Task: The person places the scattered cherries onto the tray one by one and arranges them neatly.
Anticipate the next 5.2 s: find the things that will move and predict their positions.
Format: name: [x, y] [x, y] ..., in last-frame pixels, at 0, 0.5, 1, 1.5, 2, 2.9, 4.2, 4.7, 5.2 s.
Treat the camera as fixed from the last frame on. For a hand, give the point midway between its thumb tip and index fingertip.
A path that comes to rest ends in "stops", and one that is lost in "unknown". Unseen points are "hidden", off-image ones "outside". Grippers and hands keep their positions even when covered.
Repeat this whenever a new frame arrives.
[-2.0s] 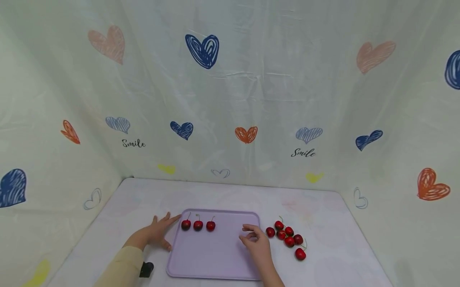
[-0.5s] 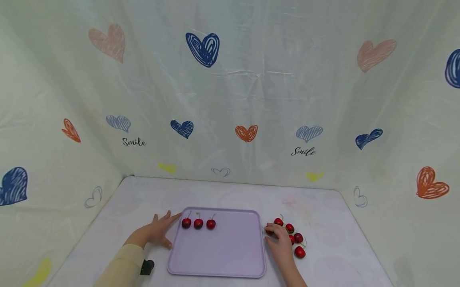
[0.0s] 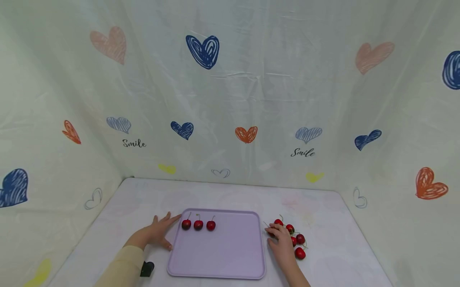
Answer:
red cherry: [272, 233] [271, 232] [259, 229] [245, 228] [235, 229] [224, 226] stops
right hand: [265, 237] [265, 236] [256, 231] [241, 232] [231, 232] [222, 229] stops

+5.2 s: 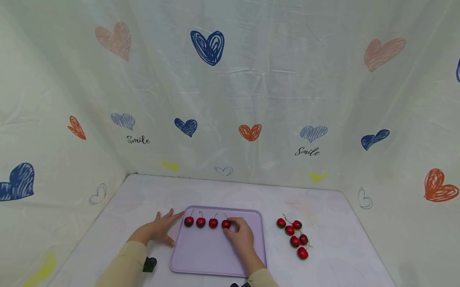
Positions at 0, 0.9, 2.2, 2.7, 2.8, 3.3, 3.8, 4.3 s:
red cherry: [303, 253] [303, 253] [303, 253] [303, 253] [303, 253] [303, 253] [304, 254] [288, 244]
right hand: [223, 227] [223, 227] [264, 240] [290, 249] [294, 250] [301, 253] [300, 254] [287, 244]

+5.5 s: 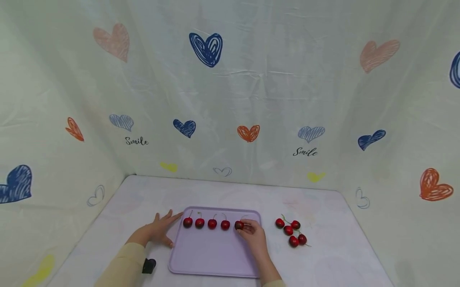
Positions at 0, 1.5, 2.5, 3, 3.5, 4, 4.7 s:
right hand: [237, 229] [236, 228] [235, 227] [245, 227] [267, 239] [288, 244] [289, 244]

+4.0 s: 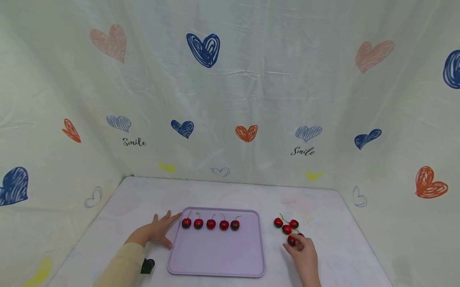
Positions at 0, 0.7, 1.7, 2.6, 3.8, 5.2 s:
red cherry: [292, 240] [295, 241] [273, 240] [236, 241] [195, 242] [181, 242]
right hand: [287, 243] [287, 243] [269, 244] [229, 246] [190, 249] [177, 248]

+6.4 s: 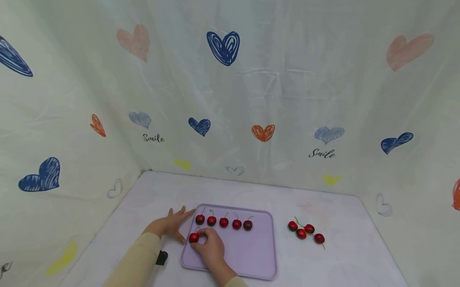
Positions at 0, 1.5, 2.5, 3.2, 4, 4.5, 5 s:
red cherry: [301, 234] [301, 234] [301, 234] [302, 233] [289, 234] [270, 230] [251, 229]
right hand: [190, 243] [235, 236] [293, 237] [295, 235] [285, 236] [265, 231] [244, 230]

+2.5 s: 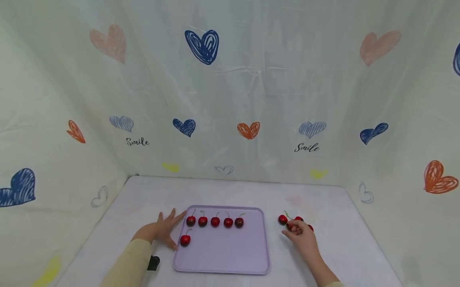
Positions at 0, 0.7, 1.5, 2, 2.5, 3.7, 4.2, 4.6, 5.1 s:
red cherry: [290, 226] [292, 226] [279, 229] [260, 227] [242, 226] [204, 236] [198, 242] stops
right hand: [284, 231] [286, 229] [276, 230] [256, 228] [235, 228] [199, 241] [195, 247] stops

